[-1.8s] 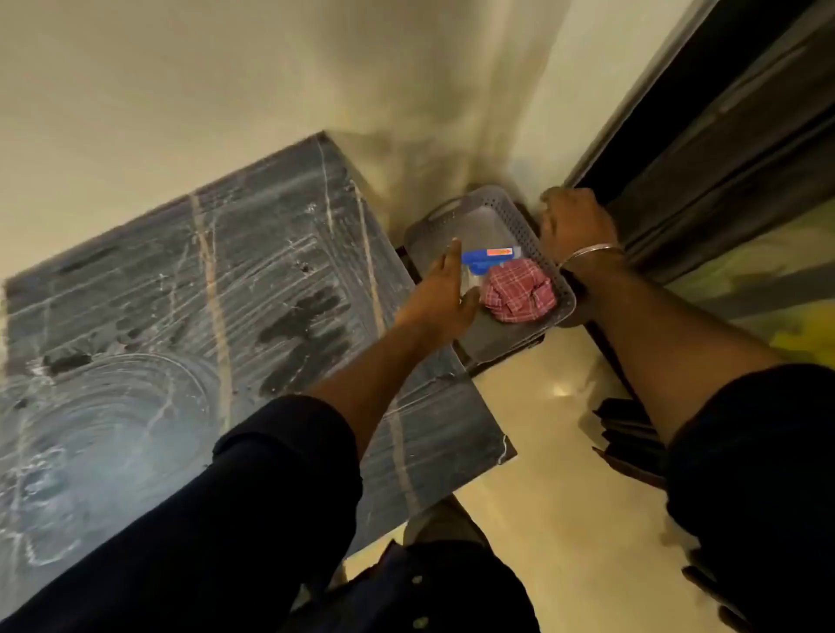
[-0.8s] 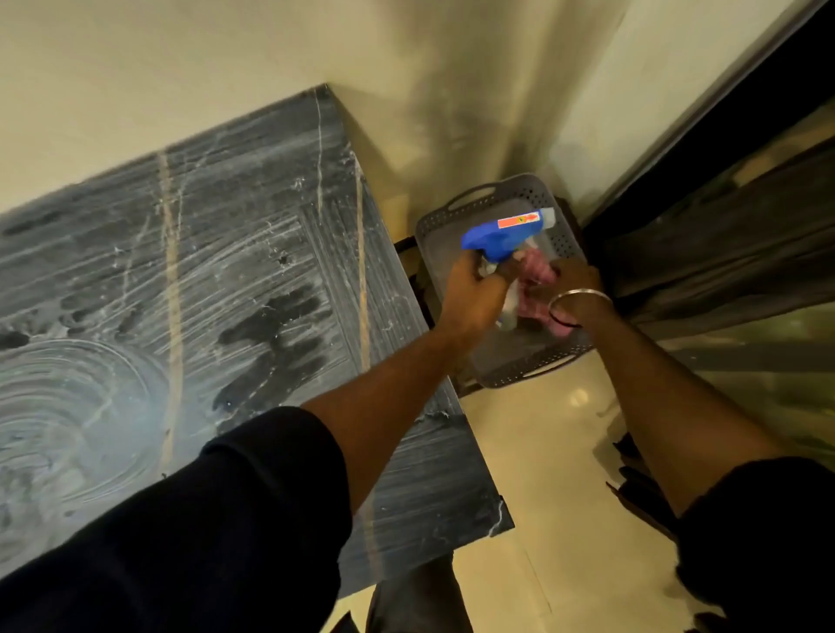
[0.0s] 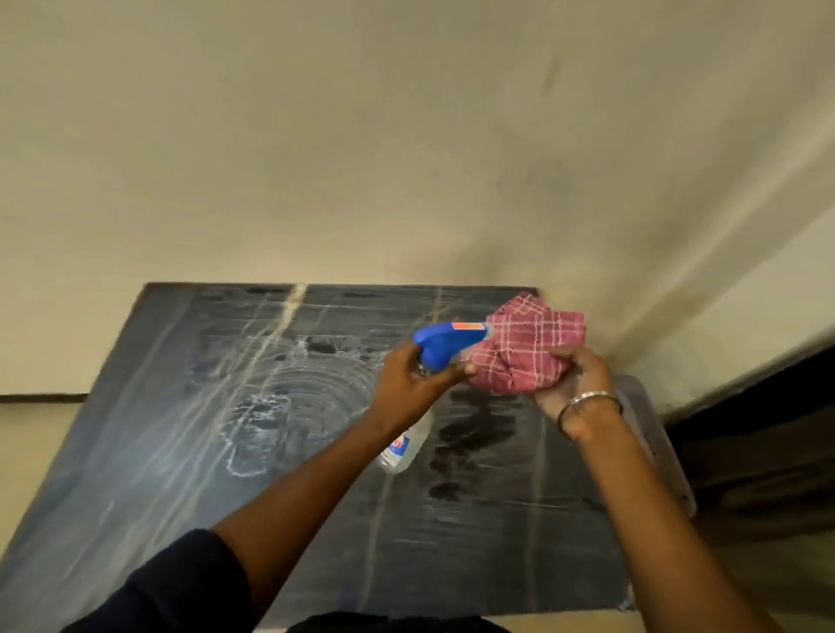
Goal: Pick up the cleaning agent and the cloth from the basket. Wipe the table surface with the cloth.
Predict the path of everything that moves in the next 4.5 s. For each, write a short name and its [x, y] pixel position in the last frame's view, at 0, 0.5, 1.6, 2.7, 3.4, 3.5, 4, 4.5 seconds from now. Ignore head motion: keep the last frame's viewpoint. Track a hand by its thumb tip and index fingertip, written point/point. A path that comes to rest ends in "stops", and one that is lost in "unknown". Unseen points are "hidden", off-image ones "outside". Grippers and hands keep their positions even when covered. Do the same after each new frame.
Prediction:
clear spray bottle with blue trigger: [417, 407] [185, 463] [228, 456] [127, 317] [108, 295] [111, 292] [123, 325] [75, 358]
pink checked cloth: [524, 345] [318, 403] [342, 374] [247, 322] [161, 303] [157, 302] [249, 292] [147, 298]
left hand: [471, 367]/[457, 355] [247, 426]/[248, 399] [290, 394]/[278, 396] [146, 288]/[144, 299] [132, 281]/[140, 274] [139, 281]/[138, 271] [164, 270]/[164, 278] [115, 295]/[107, 312]
right hand: [541, 344]/[534, 329] [355, 408]/[358, 384] [370, 381]/[367, 362] [254, 325]/[269, 302] [154, 321]/[147, 295] [150, 318]/[141, 292] [246, 314]/[253, 299] [132, 319]/[132, 290]

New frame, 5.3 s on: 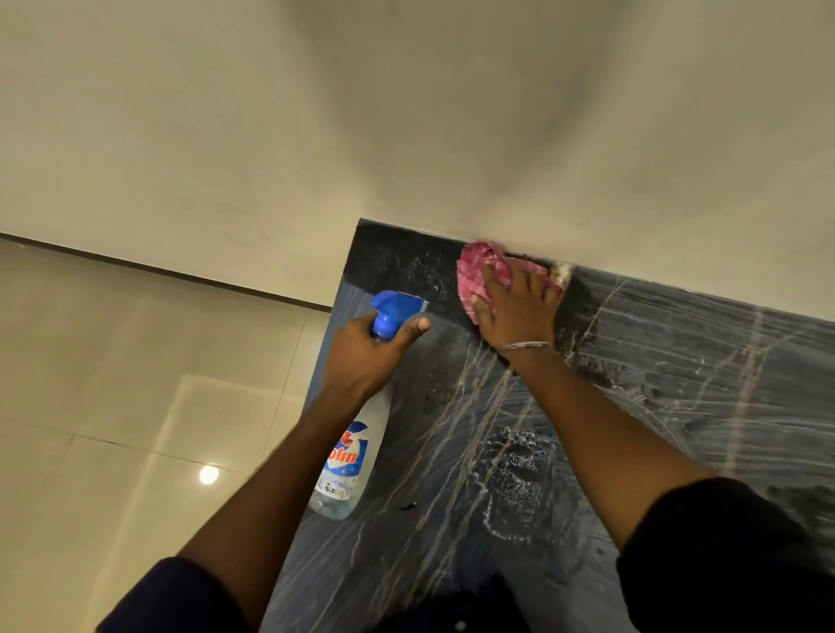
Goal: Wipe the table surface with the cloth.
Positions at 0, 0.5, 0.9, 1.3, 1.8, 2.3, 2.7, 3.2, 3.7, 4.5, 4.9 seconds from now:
clear spray bottle with blue trigger: [365, 418] [329, 421] [354, 426] [336, 435] [324, 437] [338, 450] [307, 468] [337, 486] [301, 500] [319, 524] [300, 527]
pink checked cloth: [501, 279] [381, 279] [513, 328] [409, 297] [403, 309] [457, 332] [348, 311] [489, 379] [340, 339] [405, 375] [363, 365]
left hand: [417, 317]/[399, 336] [357, 305]/[354, 341] [396, 312]/[390, 345] [371, 318]/[368, 354] [352, 317]/[354, 354] [383, 336]/[374, 363] [349, 347]/[338, 381] [381, 368]/[376, 388] [331, 376]/[323, 405] [360, 402]/[356, 427] [340, 403]/[333, 426]
right hand: [478, 299]/[493, 263] [373, 307]/[366, 269] [505, 348]/[503, 315] [400, 324]/[397, 282] [395, 336]/[386, 303] [449, 362]/[443, 324] [345, 350]/[340, 302] [487, 405]/[476, 370] [335, 383]/[331, 330] [394, 408]/[388, 372] [355, 405]/[355, 369]

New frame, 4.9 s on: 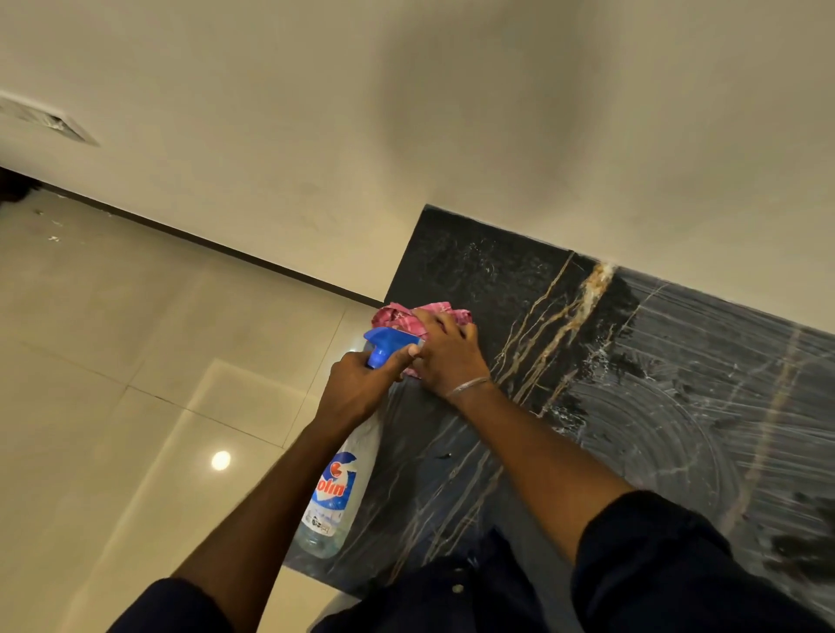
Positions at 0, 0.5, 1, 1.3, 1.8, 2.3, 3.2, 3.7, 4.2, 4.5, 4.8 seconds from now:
clear spray bottle with blue trigger: [355, 448] [360, 462] [346, 470] [359, 490] [355, 532] [327, 509] [311, 520] [321, 529] [293, 543] [296, 547] [292, 562]
pink checked cloth: [417, 326] [508, 378] [403, 336] [503, 397] [480, 394] [427, 380] [417, 400] [454, 430] [414, 431] [476, 464] [399, 430]
left hand: [402, 345]/[389, 370] [413, 362]/[402, 385] [400, 368]/[386, 392] [417, 386]/[406, 408] [404, 414]/[397, 436] [392, 403]/[382, 427] [386, 416]/[368, 433] [391, 423]/[375, 446] [357, 435]/[346, 453] [358, 441]/[348, 453] [356, 453]/[344, 468]
right hand: [407, 360]/[409, 330] [498, 402]/[494, 366] [398, 373]/[401, 328] [496, 426]/[490, 390] [467, 417]/[464, 377] [417, 408]/[412, 376] [387, 431]/[384, 384] [449, 461]/[436, 424] [400, 464]/[386, 426] [474, 501]/[458, 463] [362, 458]/[371, 413]

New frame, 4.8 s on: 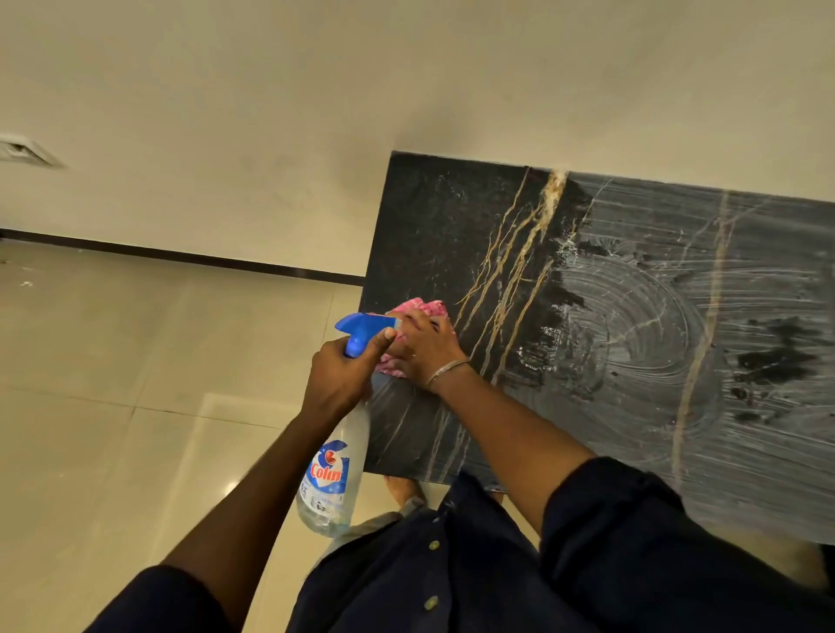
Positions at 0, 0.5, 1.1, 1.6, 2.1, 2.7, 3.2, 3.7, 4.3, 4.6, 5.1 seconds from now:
clear spray bottle with blue trigger: [347, 431] [335, 433] [350, 428] [369, 422] [373, 414] [383, 405] [383, 406] [363, 416] [331, 428] [324, 431] [333, 427]
pink checked cloth: [411, 332] [484, 365] [493, 368] [489, 368] [498, 343] [523, 348] [521, 351] [492, 358] [427, 348] [389, 342] [480, 378]
left hand: [381, 329]/[373, 356] [391, 353]/[375, 362] [413, 362]/[398, 357] [441, 357]/[428, 355] [446, 350]/[431, 347] [470, 344]/[448, 342] [453, 338]/[440, 330] [436, 337]/[415, 341] [387, 339]/[369, 352] [379, 340]/[359, 349] [387, 338]/[369, 350]
right hand: [384, 359]/[383, 325] [489, 398]/[467, 363] [480, 399]/[489, 363] [492, 374]/[500, 355] [500, 348]/[509, 343] [567, 344]/[552, 345] [567, 346]/[554, 350] [493, 358]/[499, 336] [390, 387]/[393, 343] [348, 390]/[348, 349] [458, 411]/[447, 372]

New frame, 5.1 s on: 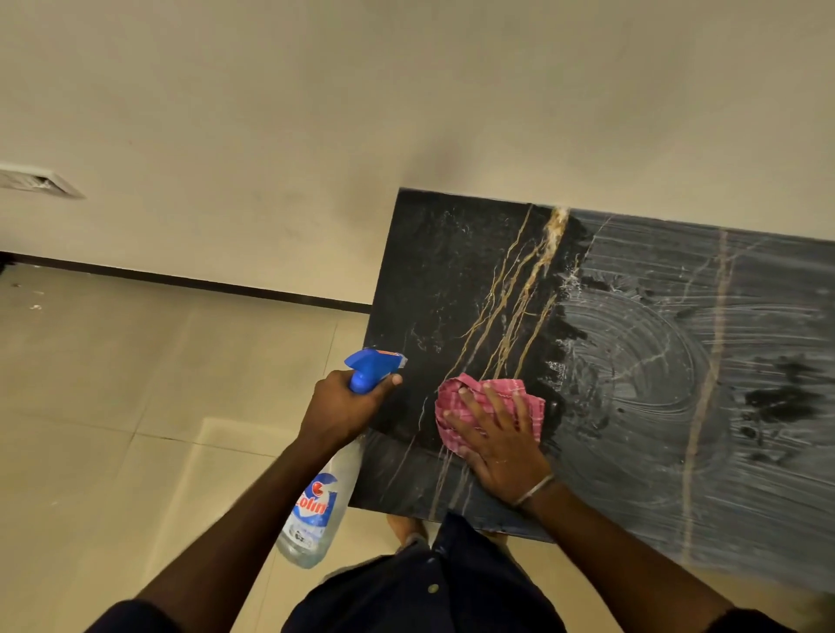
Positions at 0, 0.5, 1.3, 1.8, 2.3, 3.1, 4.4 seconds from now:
clear spray bottle with blue trigger: [337, 465] [330, 482] [330, 514] [330, 509] [335, 493] [415, 449] [402, 447]
pink checked cloth: [485, 414] [408, 399] [397, 425] [444, 471] [393, 458] [473, 454] [565, 427]
left hand: [393, 374]/[375, 386] [380, 386]/[361, 399] [374, 412]/[356, 431] [374, 407]/[358, 431] [386, 396]/[369, 412] [487, 385]/[466, 386] [471, 376]/[454, 376]
right hand: [463, 447]/[452, 407] [380, 443]/[364, 412] [346, 495]/[343, 446] [436, 520]/[411, 483] [365, 516]/[340, 476] [436, 491]/[428, 448] [538, 449]/[553, 415]

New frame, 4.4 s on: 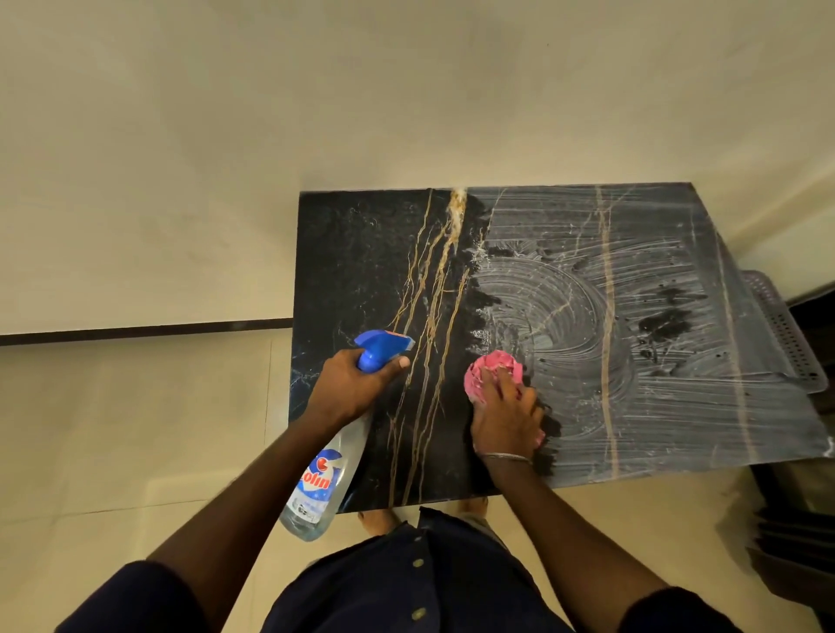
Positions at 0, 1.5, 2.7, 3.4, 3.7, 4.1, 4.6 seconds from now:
clear spray bottle with blue trigger: [343, 441] [398, 402] [408, 375] [414, 345] [410, 335] [407, 329] [413, 322]
pink checked cloth: [497, 386] [502, 340] [513, 313] [507, 296] [507, 284] [497, 280] [455, 268]
left hand: [397, 358]/[382, 362] [448, 324]/[427, 335] [451, 299]/[432, 311] [460, 274]/[439, 287] [456, 265]/[435, 278] [448, 264]/[433, 273] [454, 255]/[434, 264]
right hand: [477, 413]/[485, 379] [485, 353]/[492, 325] [502, 330]/[504, 300] [496, 312]/[498, 285] [486, 297]/[499, 272] [486, 292]/[488, 267] [444, 280]/[444, 270]

